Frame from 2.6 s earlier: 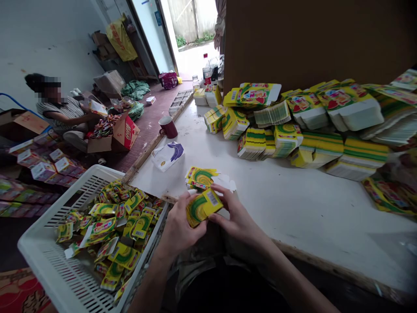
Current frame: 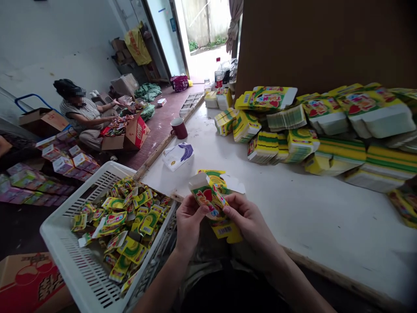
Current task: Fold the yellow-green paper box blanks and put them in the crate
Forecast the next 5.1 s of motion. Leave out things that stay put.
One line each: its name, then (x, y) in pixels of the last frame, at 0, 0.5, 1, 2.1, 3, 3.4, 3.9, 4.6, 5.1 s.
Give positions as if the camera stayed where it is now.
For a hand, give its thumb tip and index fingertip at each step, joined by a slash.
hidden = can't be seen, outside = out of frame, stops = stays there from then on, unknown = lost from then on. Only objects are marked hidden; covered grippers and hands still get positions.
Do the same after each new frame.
yellow-green paper box: (212, 203) (216, 200) (216, 225) (216, 209) (151, 203) (120, 200) stops
yellow-green paper box: (218, 178) (218, 178) (218, 178) (218, 178) (214, 179) (214, 180) (208, 206) (194, 205) (204, 207)
left hand: (208, 205)/(202, 194) (208, 201)/(206, 195) (215, 238)/(208, 192) (216, 223)/(213, 198) (148, 190)/(161, 185) (191, 191)/(194, 193) (202, 207)/(203, 198) (188, 201)/(202, 197) (208, 210)/(202, 200)
right hand: (223, 205)/(222, 205) (221, 205)/(223, 210) (231, 223)/(220, 224) (226, 212)/(214, 191) (223, 185)/(223, 180) (227, 187)/(227, 190) (221, 209)/(225, 214) (206, 233)/(212, 223) (215, 214)/(209, 209)

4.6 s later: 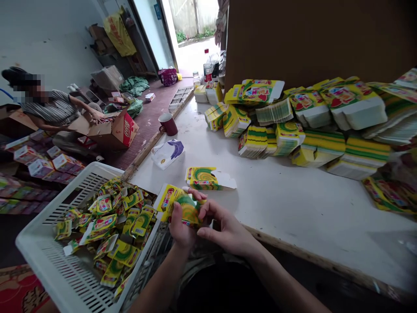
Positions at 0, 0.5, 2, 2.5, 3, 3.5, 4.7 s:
yellow-green paper box: (182, 206) (193, 207) (219, 216) (213, 215) (206, 209) (146, 190) hidden
yellow-green paper box: (206, 177) (206, 177) (206, 177) (206, 177) (206, 177) (206, 177) (192, 207)
left hand: (177, 202)/(192, 196) (198, 209)/(192, 198) (225, 228)/(217, 198) (219, 222)/(210, 199) (209, 221)/(200, 199) (153, 197)/(157, 187) (193, 203)/(198, 191)
right hand: (196, 233)/(202, 222) (206, 212)/(199, 207) (217, 203)/(206, 192) (214, 217)/(206, 196) (218, 215)/(208, 205) (212, 194)/(214, 180) (209, 210)/(215, 215)

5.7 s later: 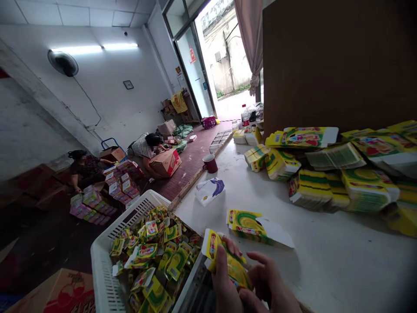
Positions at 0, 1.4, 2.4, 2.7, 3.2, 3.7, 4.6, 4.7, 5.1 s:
yellow-green paper box: (226, 258) (271, 277) (264, 272) (253, 269) (183, 228) (175, 241) stops
yellow-green paper box: (251, 223) (251, 223) (251, 223) (251, 223) (251, 223) (248, 221) (233, 256) (232, 259) (245, 253)
left hand: (220, 244)/(229, 247) (289, 311)/(262, 251) (267, 292)/(255, 254) (267, 294)/(244, 242) (174, 234)/(186, 219) (221, 237)/(226, 234) (233, 250)/(240, 240) (232, 250)/(238, 243) (232, 248)/(233, 237)
right hand: (242, 283)/(239, 259) (285, 259)/(262, 254) (276, 276)/(256, 242) (270, 279)/(250, 269) (261, 239)/(259, 227) (261, 232)/(259, 227) (249, 279)/(259, 275) (247, 290)/(254, 277) (251, 267)/(249, 256)

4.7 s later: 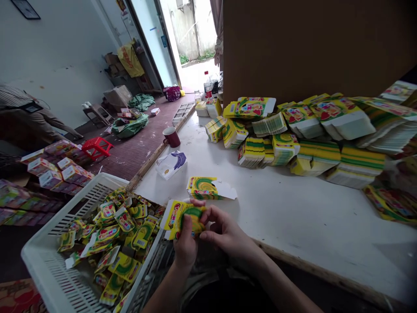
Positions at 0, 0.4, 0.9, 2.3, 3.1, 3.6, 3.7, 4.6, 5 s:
yellow-green paper box: (186, 218) (197, 211) (200, 216) (209, 220) (127, 205) (128, 230) stops
yellow-green paper box: (206, 185) (206, 185) (206, 185) (206, 185) (206, 185) (204, 185) (203, 186) (185, 221) (189, 209)
left hand: (186, 211)/(193, 204) (186, 209)/(189, 201) (211, 236)/(195, 197) (211, 226)/(203, 207) (124, 209)/(147, 197) (188, 204)/(189, 201) (190, 202)/(192, 201) (173, 217)/(188, 206) unknown
right hand: (197, 237)/(205, 226) (203, 220)/(202, 212) (214, 224)/(203, 221) (217, 222)/(207, 202) (214, 193)/(213, 187) (215, 193)/(213, 188) (215, 194)/(215, 192) (198, 239)/(204, 235) (194, 232)/(200, 215)

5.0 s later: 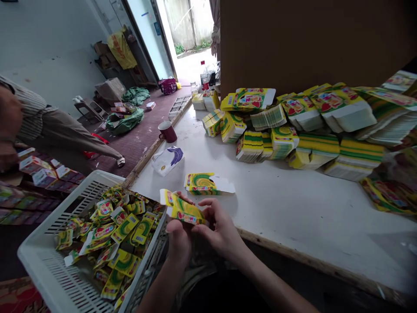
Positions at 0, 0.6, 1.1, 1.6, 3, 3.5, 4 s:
yellow-green paper box: (184, 210) (197, 206) (209, 214) (201, 218) hidden hidden hidden
yellow-green paper box: (204, 182) (204, 182) (204, 182) (204, 182) (201, 180) (186, 211) (186, 210)
right hand: (192, 230)/(197, 212) (215, 207)/(210, 208) (212, 208)/(205, 194) (210, 224)/(196, 203) (214, 187)/(213, 186) (204, 214)/(211, 213) (198, 221)/(203, 212)

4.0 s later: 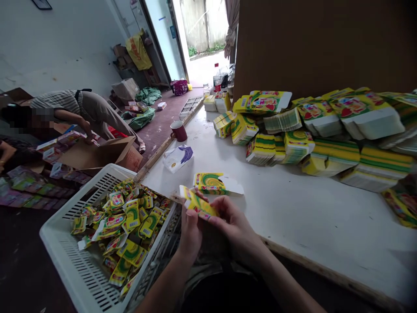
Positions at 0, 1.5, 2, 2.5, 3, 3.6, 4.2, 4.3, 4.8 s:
yellow-green paper box: (198, 204) (212, 211) (215, 214) (130, 197) (132, 200) stops
yellow-green paper box: (212, 181) (212, 181) (212, 181) (212, 181) (202, 199) (193, 210) (214, 200) (214, 199) (213, 202)
left hand: (189, 208)/(199, 195) (223, 222)/(216, 199) (217, 230)/(209, 199) (134, 203)/(159, 189) (197, 197)/(200, 191) (184, 203)/(197, 200) (203, 202)/(204, 196) (207, 202)/(208, 196) (208, 202)/(206, 200)
right hand: (208, 216)/(213, 209) (220, 220)/(205, 203) (222, 227)/(212, 219) (222, 187)/(222, 183) (220, 205)/(225, 207) (204, 234)/(209, 223) (221, 205)/(225, 207) (222, 204)/(226, 206) (218, 207)/(222, 211)

